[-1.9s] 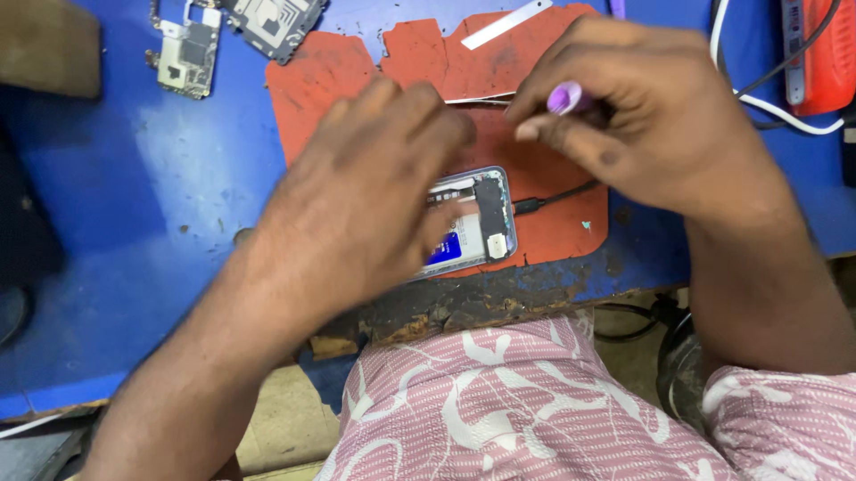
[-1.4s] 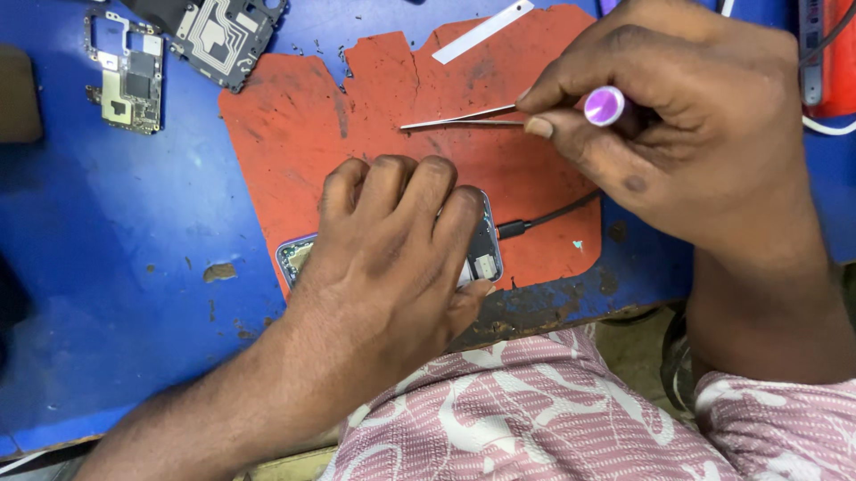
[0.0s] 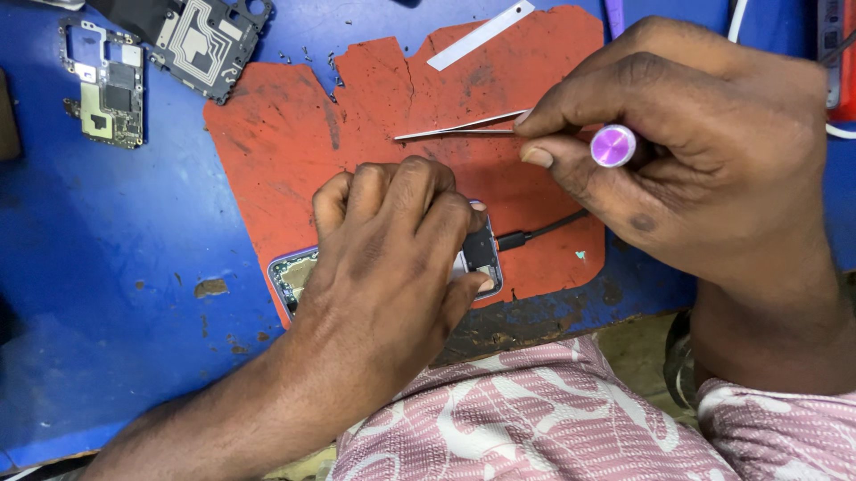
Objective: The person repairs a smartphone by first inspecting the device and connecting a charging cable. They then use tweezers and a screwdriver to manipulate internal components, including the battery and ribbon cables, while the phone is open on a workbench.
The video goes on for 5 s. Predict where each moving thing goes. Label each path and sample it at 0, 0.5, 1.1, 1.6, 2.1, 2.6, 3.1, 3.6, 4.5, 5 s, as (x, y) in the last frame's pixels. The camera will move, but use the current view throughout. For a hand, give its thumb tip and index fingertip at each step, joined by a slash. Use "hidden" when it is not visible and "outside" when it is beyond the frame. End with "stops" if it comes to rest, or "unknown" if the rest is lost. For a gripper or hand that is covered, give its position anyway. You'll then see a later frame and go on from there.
purple precision screwdriver: (611, 146) (697, 101) (662, 211) (582, 254) (564, 254) hidden hidden hidden (520, 261) (544, 281)
black phone speaker cover: (480, 247) (480, 244) (478, 236) (392, 153) (389, 149) (414, 148) (423, 150) (423, 145) (422, 142) (413, 139)
opened smartphone: (388, 263) (388, 261) (384, 258) (415, 241) stops
left hand: (478, 291)/(473, 218) (483, 296)/(466, 201) (487, 285)/(470, 214) (408, 191)/(353, 139) (404, 180)/(353, 128) (416, 188)/(378, 129) (411, 196)/(398, 119) (405, 196)/(391, 101) (408, 192)/(392, 108) (396, 192)/(382, 106)
right hand: (539, 129)/(554, 114) (622, 100)/(658, 77) (617, 210)/(701, 179) (558, 248)/(636, 219) (523, 256)/(579, 230) (511, 260)/(498, 281) (531, 266)/(489, 275) (516, 250)/(501, 267) (548, 233)/(538, 244) (544, 260)/(565, 255)

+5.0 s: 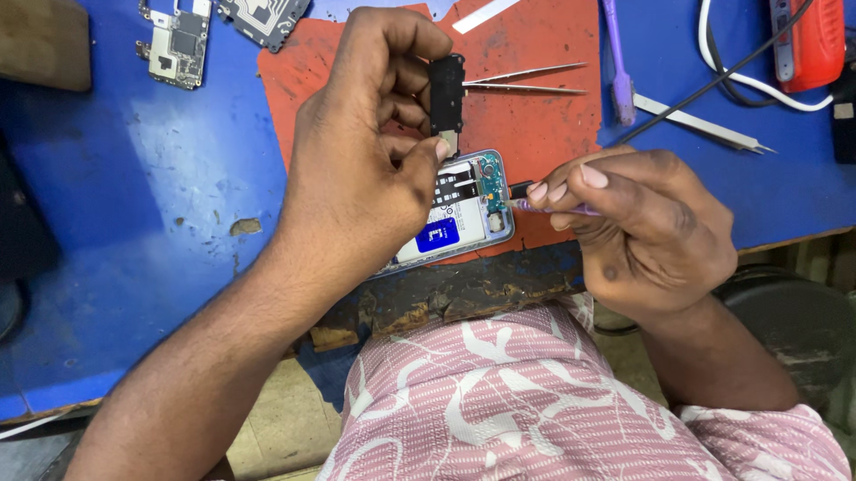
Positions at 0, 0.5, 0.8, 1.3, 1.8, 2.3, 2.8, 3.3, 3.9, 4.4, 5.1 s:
purple precision screwdriver: (562, 207) (557, 208) (550, 208) (538, 209) (557, 216) (553, 207) (539, 211) (508, 108) outside outside (618, 17)
black phone speaker cover: (447, 99) (447, 96) (437, 85) (436, 90) (353, 34) (330, 32) (342, 38) (349, 42) (275, 49) (313, 81) (360, 121)
left hand: (434, 137)/(437, 44) (435, 134)/(438, 39) (421, 128)/(424, 23) (419, 124)/(438, 30) (354, 70)/(338, 29) (336, 45)/(304, 37) (339, 59)/(317, 37) (348, 65)/(325, 32) (350, 40)/(301, 23) (420, 67)/(411, 34) (453, 95)/(432, 91)
right hand: (559, 198)/(583, 170) (554, 202)/(566, 181) (548, 219)/(546, 221) (538, 230)/(565, 203) (525, 225)/(568, 208) (517, 220)/(556, 198) (511, 219)/(549, 201) (515, 224)/(539, 197) outside/(530, 11) (557, 7)/outside (547, 39)/outside

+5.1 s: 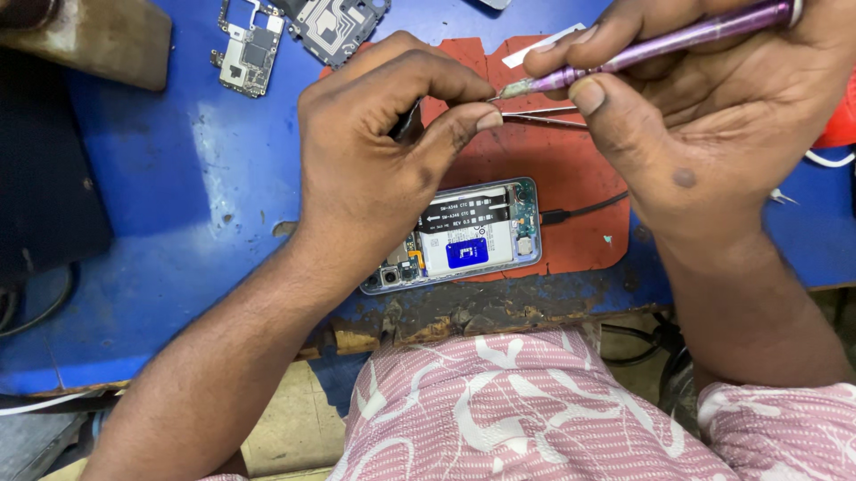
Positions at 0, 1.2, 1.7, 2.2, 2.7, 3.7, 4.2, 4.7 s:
purple precision screwdriver: (649, 51) (645, 55) (649, 58) (649, 63) (634, 74) (593, 188) (546, 186) (548, 184)
opened smartphone: (449, 234) (449, 234) (449, 234) (449, 234) (449, 234) (449, 234) (487, 231) (498, 235)
left hand: (493, 107)/(475, 102) (496, 114)/(484, 105) (495, 110)/(474, 98) (488, 104)/(470, 95) (495, 127)/(476, 91) (427, 117)/(473, 70) (470, 220)/(487, 204) (470, 220)/(479, 199)
right hand: (586, 65)/outside (590, 65)/outside (591, 63)/outside (583, 74)/(629, 32) (583, 92)/(666, 30) (550, 193)/(585, 189) (544, 190)/(575, 164) (542, 200)/(567, 171)

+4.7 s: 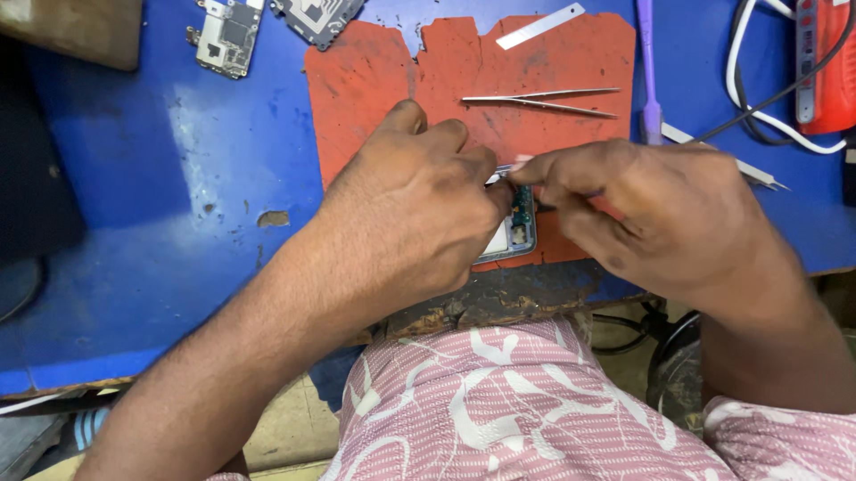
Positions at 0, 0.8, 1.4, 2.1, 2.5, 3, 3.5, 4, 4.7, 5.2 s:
purple precision screwdriver: (551, 176) (553, 172) (554, 176) (573, 126) (587, 90) (408, 193) (605, 335) (562, 336) (549, 335) (601, 326)
black phone speaker cover: hidden hidden hidden hidden (409, 239) (376, 230) (529, 225) stops
opened smartphone: (499, 230) (497, 230) (497, 232) (496, 231) (441, 248) (441, 248) (441, 248) (485, 248) (493, 239) (495, 235)
left hand: (469, 214)/(478, 191) (460, 219)/(475, 200) (454, 219)/(471, 199) (448, 221)/(458, 211) (401, 86)/(441, 84) (357, 8)/(338, 85) (542, 215)/(559, 176) (509, 198)/(533, 188) (506, 200)/(531, 191) (491, 203)/(531, 191)
right hand: (545, 193)/(572, 163) (531, 187)/(561, 168) (529, 188)/(555, 161) (524, 194)/(542, 160) (584, 109)/(561, 64) (388, 244)/(394, 187) (544, 248)/(573, 254) (526, 264)/(542, 254) (521, 268)/(529, 247) (550, 258)/(547, 239)

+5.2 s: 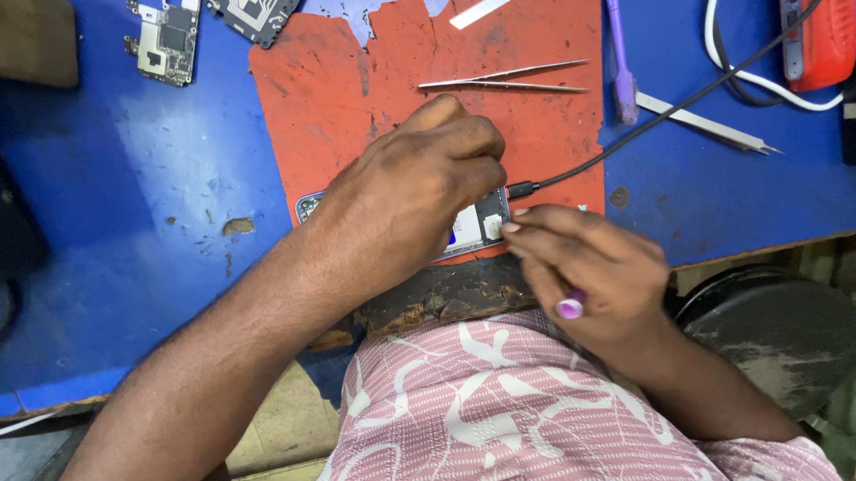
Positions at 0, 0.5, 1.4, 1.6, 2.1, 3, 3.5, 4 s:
purple precision screwdriver: (571, 306) (551, 305) (550, 284) (552, 284) (557, 274) (532, 278) (523, 273) (526, 273)
black phone speaker cover: (492, 214) (486, 210) (484, 194) (483, 197) (481, 203) (482, 199) hidden hidden
opened smartphone: (459, 224) (454, 224) (398, 214) (398, 215) (389, 218) (396, 212) (345, 223) (347, 223)
left hand: (455, 194)/(493, 178) (455, 195)/(494, 177) (471, 205)/(496, 143) (463, 189)/(485, 141) (476, 174)/(481, 135) (480, 192)/(503, 149) (490, 214)/(511, 160) (496, 220)/(514, 168)
right hand: (519, 242)/(512, 224) (512, 249)/(495, 225) (494, 244)/(500, 219) (494, 243)/(501, 220) (506, 229)/(498, 212) (510, 247)/(493, 213) (524, 261)/(504, 223) (521, 254)/(497, 216)

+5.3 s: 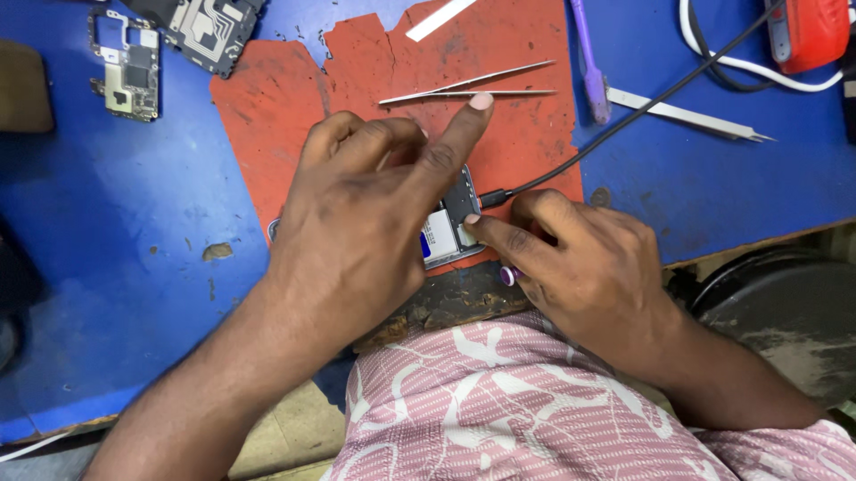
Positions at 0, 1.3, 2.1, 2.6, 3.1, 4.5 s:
purple precision screwdriver: (510, 275) (701, 297) (528, 237) (522, 232) (711, 180) (525, 197)
black phone speaker cover: (461, 204) (469, 218) (473, 218) (470, 215) (474, 214) hidden
opened smartphone: (431, 231) (417, 245) (449, 237) (436, 218) (448, 228) (364, 178)
left hand: (424, 195)/(475, 99) (394, 197)/(456, 164) (416, 251)/(442, 227) (419, 272)/(461, 219) (420, 247)/(445, 205) (361, 212)/(388, 178)
right hand: (510, 257)/(475, 222) (615, 237)/(587, 213) (482, 258)/(469, 181) (528, 214)/(464, 178) (689, 161)/(614, 139) (534, 194)/(412, 165)

